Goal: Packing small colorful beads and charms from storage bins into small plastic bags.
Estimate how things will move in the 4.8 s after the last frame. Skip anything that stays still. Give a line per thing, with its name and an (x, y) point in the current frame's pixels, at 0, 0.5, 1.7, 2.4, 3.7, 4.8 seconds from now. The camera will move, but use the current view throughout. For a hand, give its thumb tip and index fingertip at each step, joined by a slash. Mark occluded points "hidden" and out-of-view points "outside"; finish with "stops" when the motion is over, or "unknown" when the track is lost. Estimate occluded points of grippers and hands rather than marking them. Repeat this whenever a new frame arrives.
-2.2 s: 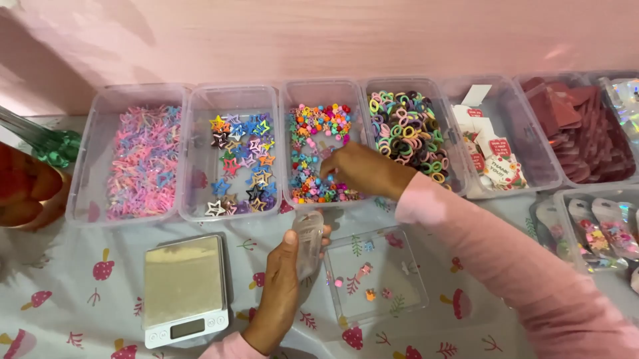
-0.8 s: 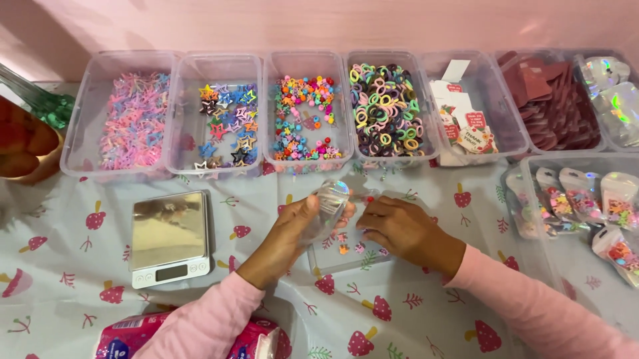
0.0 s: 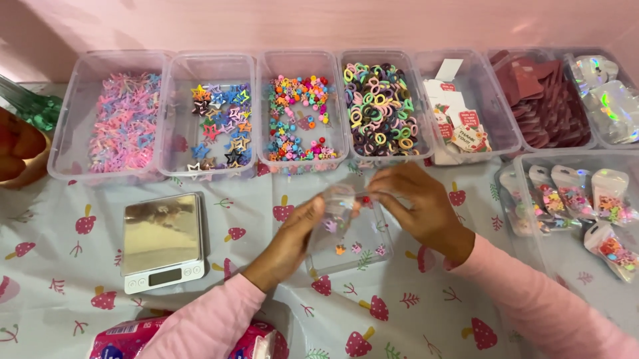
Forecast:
small clear holographic zip pouch: (332, 216) (326, 212) (321, 208) (317, 205) (324, 211) (318, 206)
left hand: (321, 196)/(351, 188) (313, 193)/(342, 181) (304, 188)/(336, 179) (293, 179)/(332, 178) (307, 188)/(341, 183) (299, 182)/(335, 178)
right hand: (373, 193)/(366, 191) (374, 209)/(369, 210) (362, 213)/(352, 214) (359, 220)/(349, 218) (366, 203)/(358, 196) (359, 210)/(351, 211)

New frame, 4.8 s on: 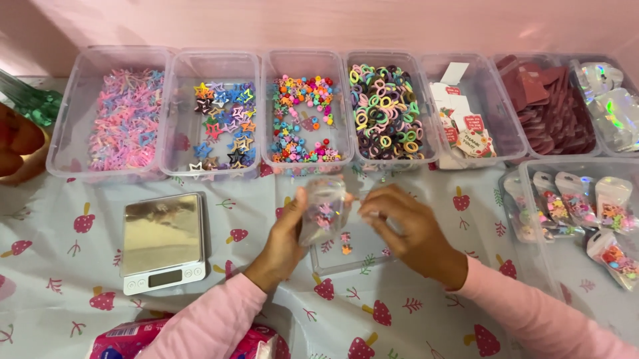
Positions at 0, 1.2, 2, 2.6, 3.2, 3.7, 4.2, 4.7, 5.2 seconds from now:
small clear holographic zip pouch: (323, 210) (328, 213) (318, 208) (330, 213) (321, 208) (328, 215) (311, 200) (317, 200) (320, 208)
round pink bead: hidden hidden hidden hidden hidden hidden (322, 232) (336, 233) (348, 195)
left hand: (304, 186)/(341, 182) (309, 190)/(347, 187) (289, 182)/(334, 178) (318, 188)/(349, 189) (301, 182)/(338, 175) (322, 195)/(349, 185) (287, 175)/(320, 181) (304, 183)/(331, 165) (302, 183)/(336, 178)
right hand: (365, 216)/(357, 216) (379, 208)/(368, 210) (381, 253)/(380, 245) (384, 239)/(380, 242) (365, 215)/(355, 216) (358, 228)/(351, 221) (355, 202)/(340, 198) (342, 238)/(342, 241) (361, 199)/(349, 190)

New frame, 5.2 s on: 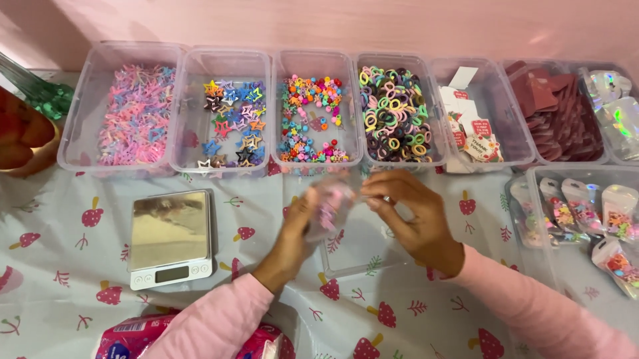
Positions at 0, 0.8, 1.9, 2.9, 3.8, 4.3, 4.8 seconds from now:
small clear holographic zip pouch: (329, 207) (328, 204) (336, 214) (425, 182) (379, 195) (362, 193) (363, 195)
red and white thank-you card: hidden hidden (486, 139) (458, 135) (451, 126) (377, 167) (373, 176)
left hand: (313, 182)/(345, 179) (317, 185)/(343, 171) (326, 194)/(351, 186) (422, 155)/(439, 156) (368, 170)/(396, 175) (351, 170)/(384, 175) (352, 171)/(385, 187)
right hand: (371, 199)/(360, 191) (344, 233)/(339, 231) (390, 207)/(390, 212) (443, 148)/(439, 136) (459, 125)/(452, 127) (395, 161)/(386, 158) (385, 166)/(379, 161)

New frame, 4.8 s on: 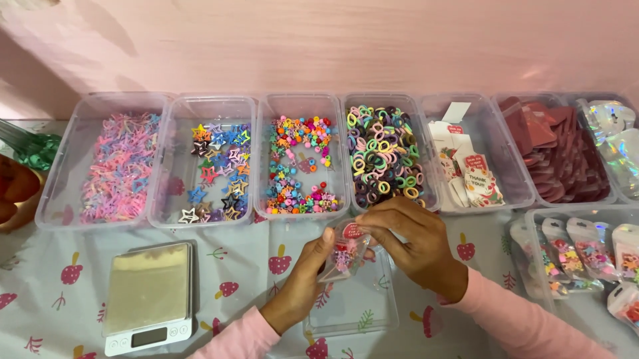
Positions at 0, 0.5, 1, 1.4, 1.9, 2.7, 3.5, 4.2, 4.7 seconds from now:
small clear holographic zip pouch: (344, 252) (347, 255) (340, 251) (340, 251) (339, 252) (350, 247) (352, 251) (369, 214) (584, 240)
red and white thank-you card: (348, 241) (346, 249) (339, 255) (339, 256) (337, 257) (350, 252) (352, 257) (375, 217) (588, 247)
left hand: (331, 229)/(369, 242) (329, 229)/(370, 244) (321, 222)/(363, 224) (324, 223)/(366, 232) (331, 224)/(369, 230) (351, 239)/(357, 236) (346, 246)/(350, 238) (308, 209)/(317, 194) (307, 208)/(315, 195)
right hand: (364, 226)/(357, 222) (356, 232)/(356, 234) (355, 238)/(346, 231) (353, 240)/(350, 238) (350, 251)/(346, 255) (362, 237)/(363, 219) (359, 244)/(351, 229) (388, 202)/(383, 185) (616, 236)/(633, 217)

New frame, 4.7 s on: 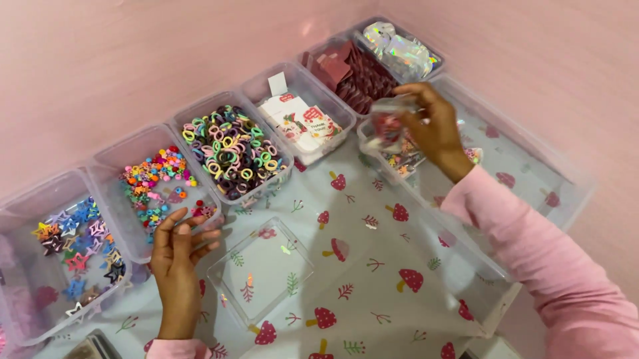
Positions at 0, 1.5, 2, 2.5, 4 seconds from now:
small clear holographic zip pouch: (389, 125) (390, 146) stops
small clear holographic zip pouch: hidden hidden (405, 52) (401, 61) (206, 224)
left hand: (182, 226)/(185, 212) (187, 235)/(178, 222) (182, 253)/(173, 237) (179, 259)/(170, 241) (202, 228)/(189, 206)
right hand: (399, 111)/(397, 93) (395, 66)/(391, 66) (397, 71)/(393, 65) (406, 57)/(403, 56) (227, 225)/(208, 218)

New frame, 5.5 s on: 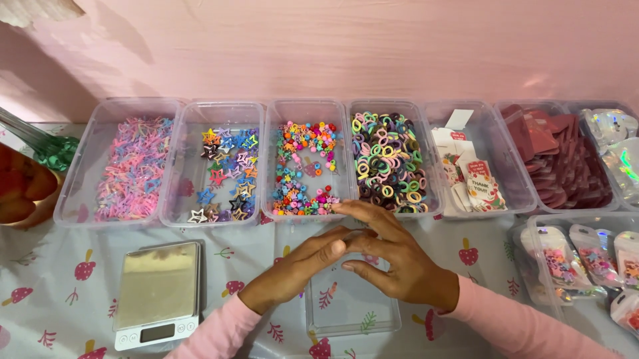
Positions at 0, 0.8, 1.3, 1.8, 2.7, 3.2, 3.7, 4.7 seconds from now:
small clear holographic zip pouch: (351, 251) (348, 250) (341, 254) (270, 198) (261, 204) (263, 204) (274, 203) (272, 204)
handful of colorful beads and charms: hidden hidden hidden hidden (306, 193) (334, 265) (344, 291) (342, 292)
left hand: (345, 244)/(375, 236) (346, 255)/(373, 254) (348, 266)/(343, 272) (260, 190)/(293, 176) (255, 196)/(281, 175) (258, 195)/(280, 171) (275, 208)/(291, 179) (274, 207)/(291, 182)
right hand: (345, 263)/(336, 250) (346, 261)/(342, 258) (339, 275)/(334, 273) (352, 197)/(340, 184) (303, 198)/(300, 195) (336, 278)/(324, 264) (367, 254)/(352, 254) (347, 297)/(344, 287)

